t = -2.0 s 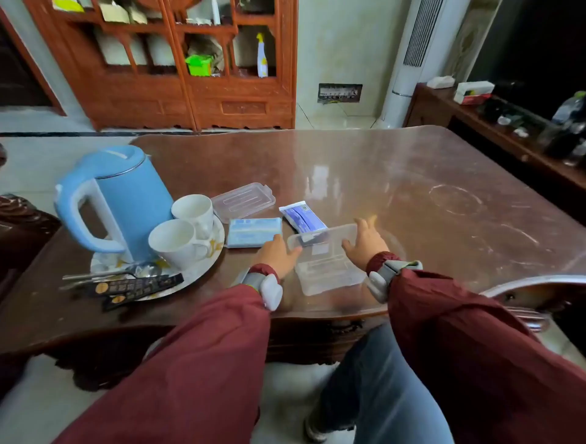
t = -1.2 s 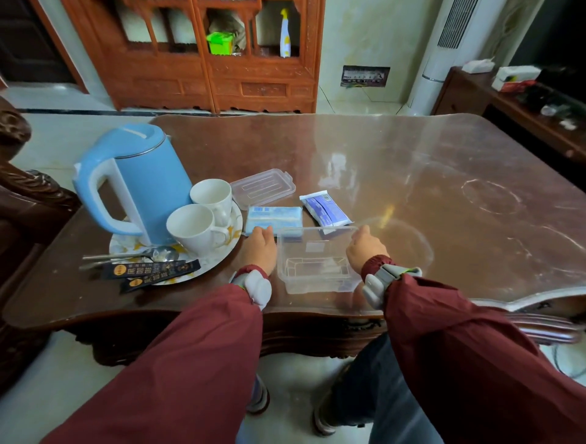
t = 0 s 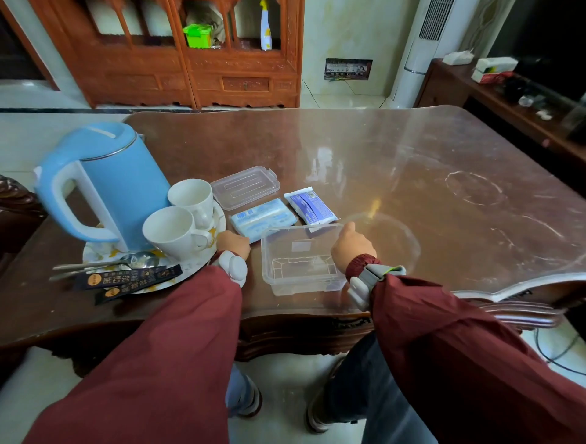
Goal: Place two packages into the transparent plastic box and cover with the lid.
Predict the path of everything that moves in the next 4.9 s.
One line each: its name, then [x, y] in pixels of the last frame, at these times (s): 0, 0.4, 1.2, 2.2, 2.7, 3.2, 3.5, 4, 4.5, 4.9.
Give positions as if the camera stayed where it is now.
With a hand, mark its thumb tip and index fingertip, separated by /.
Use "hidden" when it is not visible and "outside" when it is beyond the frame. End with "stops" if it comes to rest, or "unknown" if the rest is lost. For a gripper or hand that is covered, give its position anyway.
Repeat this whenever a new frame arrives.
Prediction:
transparent plastic box: [304, 260] [304, 260] [305, 267] [307, 259] [306, 259] [309, 259] [295, 254] stops
light blue package: [264, 220] [269, 202] [298, 235] [311, 261] [316, 270] [298, 265] stops
left hand: [244, 242]/[243, 244] [243, 205]/[246, 206] [259, 237]/[262, 240] [280, 259]/[288, 259] [283, 265]/[283, 262] [282, 235]/[282, 238] [259, 223]/[256, 217] [251, 232]/[255, 224] [248, 231]/[252, 224] [247, 233]/[250, 224]
right hand: [345, 244]/[345, 235] [345, 245]/[345, 234] [344, 227]/[338, 235] [342, 236]/[328, 231] [339, 236]/[335, 231] [338, 236]/[336, 227] [329, 232]/[323, 231] [334, 232]/[333, 238] [320, 230]/[322, 231] [336, 210]/[329, 212]

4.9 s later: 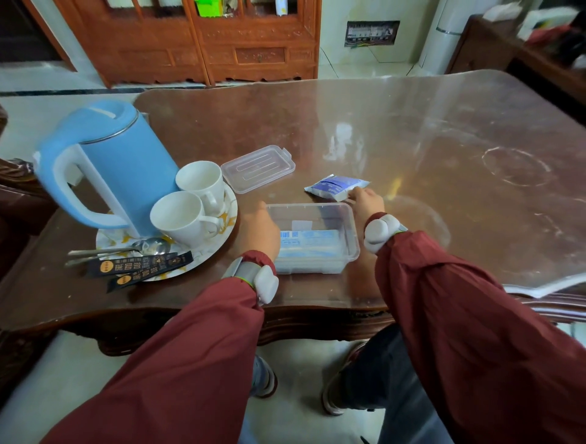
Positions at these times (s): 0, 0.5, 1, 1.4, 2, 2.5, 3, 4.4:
transparent plastic lid: [258, 168] [258, 168] [258, 168] [258, 168] [258, 168] [258, 168] [269, 180] [312, 168]
purple and white package: [336, 188] [325, 189] [312, 229] [305, 235] stops
left hand: [258, 219]/[262, 209] [259, 216]/[263, 204] [258, 212]/[266, 202] [258, 211]/[266, 202] [258, 187]/[265, 188] [263, 199]/[258, 200] [250, 198]/[254, 195] [245, 162]/[267, 172]
right hand: [355, 194]/[347, 196] [363, 190]/[355, 186] [337, 217]/[333, 226] [339, 229]/[343, 217] [347, 214]/[352, 215] [347, 216]/[351, 215] [345, 216]/[350, 216] [362, 187]/[361, 175]

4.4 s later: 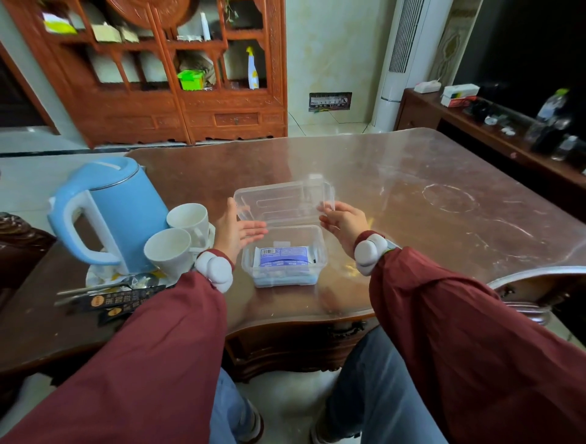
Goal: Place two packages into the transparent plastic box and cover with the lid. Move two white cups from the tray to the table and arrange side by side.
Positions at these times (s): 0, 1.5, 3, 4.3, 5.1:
transparent plastic box: [285, 257] [282, 258] [240, 197] stops
transparent plastic lid: [284, 202] [282, 246] [240, 188] stops
white cup: [170, 253] [170, 253] [170, 253] [183, 248] [183, 249]
left hand: [229, 198]/[247, 207] [279, 258]/[271, 253] [226, 200]/[234, 199] [158, 229]/[156, 223] [161, 252]/[160, 252]
right hand: [324, 214]/[322, 205] [299, 250]/[314, 240] [254, 197]/[258, 192] [207, 242]/[210, 252] [207, 252]/[206, 263]

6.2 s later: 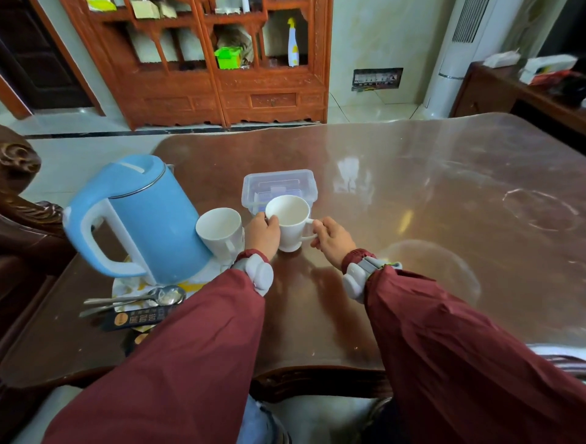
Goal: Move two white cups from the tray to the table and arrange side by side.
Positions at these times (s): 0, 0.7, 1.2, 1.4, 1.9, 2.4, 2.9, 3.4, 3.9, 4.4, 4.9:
white cup: [222, 233] [222, 233] [217, 232] [218, 231] [215, 249] [276, 269] [349, 260] [349, 221] [342, 219] stops
left hand: [270, 216]/[271, 220] [228, 229]/[230, 238] [210, 232]/[213, 250] [212, 235]/[215, 246] [207, 250]/[208, 249] [265, 261]/[257, 259] [343, 255]/[325, 246] [338, 242]/[333, 237] [319, 256]/[324, 249] [280, 224]/[265, 229] [277, 219]/[284, 220]
right hand: [315, 221]/[315, 235] [290, 229]/[289, 250] [230, 246]/[231, 261] [225, 247]/[224, 262] [236, 255]/[234, 273] [299, 266]/[303, 288] [373, 259]/[376, 278] [371, 223]/[373, 239] [363, 219]/[371, 229] [312, 233]/[313, 228] [300, 241]/[298, 250]

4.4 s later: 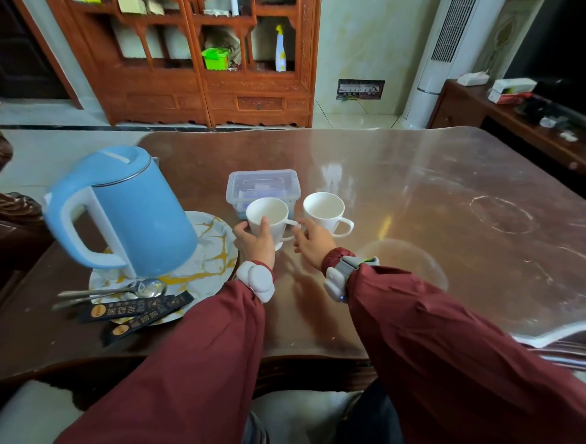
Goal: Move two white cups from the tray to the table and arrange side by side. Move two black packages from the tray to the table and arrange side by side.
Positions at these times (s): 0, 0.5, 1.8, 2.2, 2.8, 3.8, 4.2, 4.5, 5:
white cup: [267, 221] [279, 218] stops
black stick package: [148, 318] [148, 318] [148, 318] [148, 318] [148, 318] [148, 318] [136, 316] [142, 311] [221, 281]
left hand: [264, 219]/[249, 224] [261, 215]/[268, 216] [280, 225]/[267, 220] [284, 224]/[270, 219] [268, 230]/[272, 238] [120, 292]/[126, 288] [105, 307]/[94, 315] [127, 305]/[109, 306] [193, 273]/[193, 277]
right hand: [294, 228]/[295, 225] [282, 236]/[280, 244] [326, 235]/[324, 239] [324, 233]/[325, 237] [326, 227]/[329, 240] [186, 294]/[192, 293] [178, 305]/[179, 304] [177, 299]/[178, 297] [261, 277]/[252, 271]

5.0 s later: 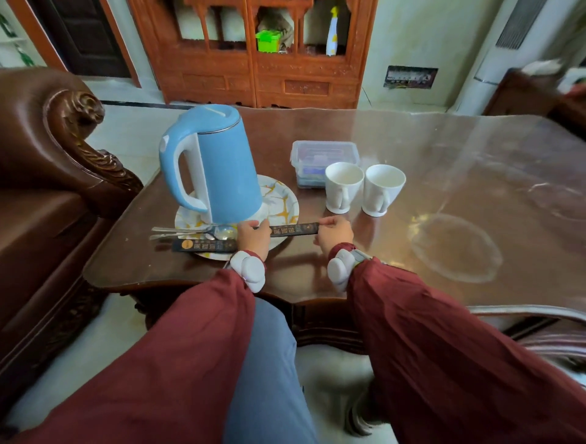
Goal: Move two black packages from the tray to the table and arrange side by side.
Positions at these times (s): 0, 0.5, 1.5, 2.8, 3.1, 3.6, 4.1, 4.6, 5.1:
black stick package: [288, 230] [351, 225] stops
black stick package: [208, 245] [208, 245] [208, 245] [210, 247] [218, 247] [248, 234] [324, 234] [357, 233] [353, 235]
left hand: [265, 221]/[261, 226] [334, 221]/[330, 228] [323, 225]/[316, 224] [185, 240]/[178, 245] [181, 247]/[184, 243] [214, 229]/[215, 225] [297, 229]/[293, 225] [328, 226]/[324, 225] [327, 227]/[321, 223]
right hand: [323, 231]/[316, 224] [382, 228]/[383, 221] [375, 223]/[377, 224] [243, 243]/[240, 234] [249, 248]/[241, 238] [279, 233]/[274, 231] [354, 237]/[349, 233] [387, 238]/[383, 233] [385, 236]/[383, 233]

